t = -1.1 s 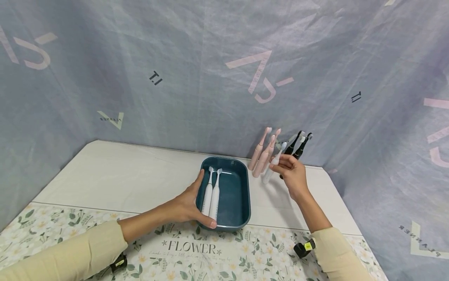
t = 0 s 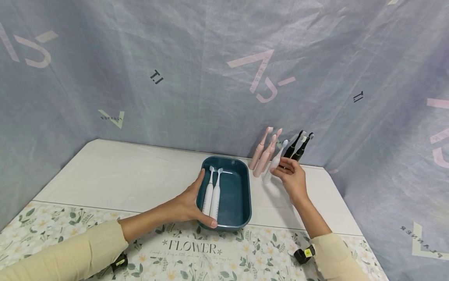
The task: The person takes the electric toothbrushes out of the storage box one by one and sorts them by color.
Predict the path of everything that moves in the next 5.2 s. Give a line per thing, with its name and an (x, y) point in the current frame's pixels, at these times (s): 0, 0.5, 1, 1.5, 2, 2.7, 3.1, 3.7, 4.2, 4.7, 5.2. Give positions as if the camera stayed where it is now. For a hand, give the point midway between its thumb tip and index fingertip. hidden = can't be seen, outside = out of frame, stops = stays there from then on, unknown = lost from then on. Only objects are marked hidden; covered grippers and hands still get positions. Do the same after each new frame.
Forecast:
right hand: (277, 163) (276, 174) (267, 179) (256, 180) (250, 178) (239, 178) (242, 171) (231, 171) (218, 181) (216, 195) (216, 194)

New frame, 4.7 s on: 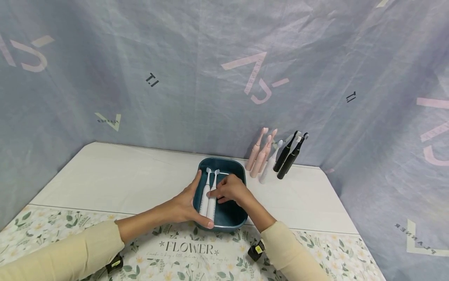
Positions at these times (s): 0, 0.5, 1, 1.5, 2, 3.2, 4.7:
white electric toothbrush: (212, 197) (213, 196) (214, 195) (217, 193) (227, 190) (249, 182) (280, 170)
right hand: (212, 196) (213, 195) (214, 189) (218, 184) (229, 179) (254, 173) (284, 167)

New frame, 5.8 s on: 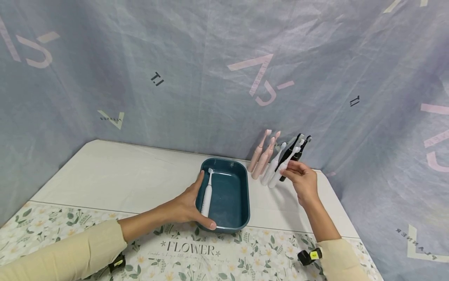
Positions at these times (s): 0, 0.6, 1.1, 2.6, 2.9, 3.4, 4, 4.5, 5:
right hand: (285, 166) (285, 165) (284, 165) (267, 187) (256, 183) (242, 178) (223, 178) (214, 186) (209, 194)

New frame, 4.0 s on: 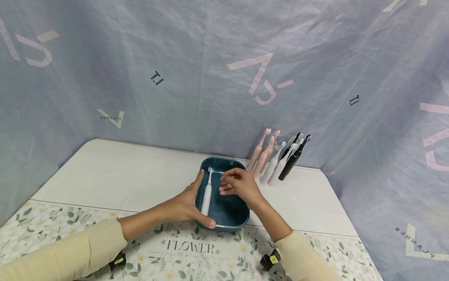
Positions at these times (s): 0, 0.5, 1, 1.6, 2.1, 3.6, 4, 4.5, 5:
white electric toothbrush: (207, 193) (207, 193) (207, 193) (207, 193) (208, 194) (212, 191) (217, 188) (222, 184) (228, 181)
right hand: (223, 177) (214, 185) (209, 193) (208, 195) (209, 195) (213, 189) (220, 185) (225, 180) (231, 179)

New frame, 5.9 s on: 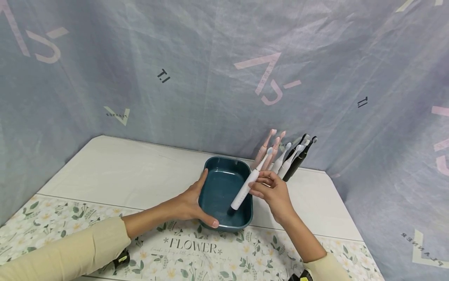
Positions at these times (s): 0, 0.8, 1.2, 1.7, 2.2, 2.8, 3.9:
white electric toothbrush: (250, 181) (268, 175) (276, 171) (284, 171) stops
right hand: (254, 180) (272, 175) (280, 172) (287, 173) stops

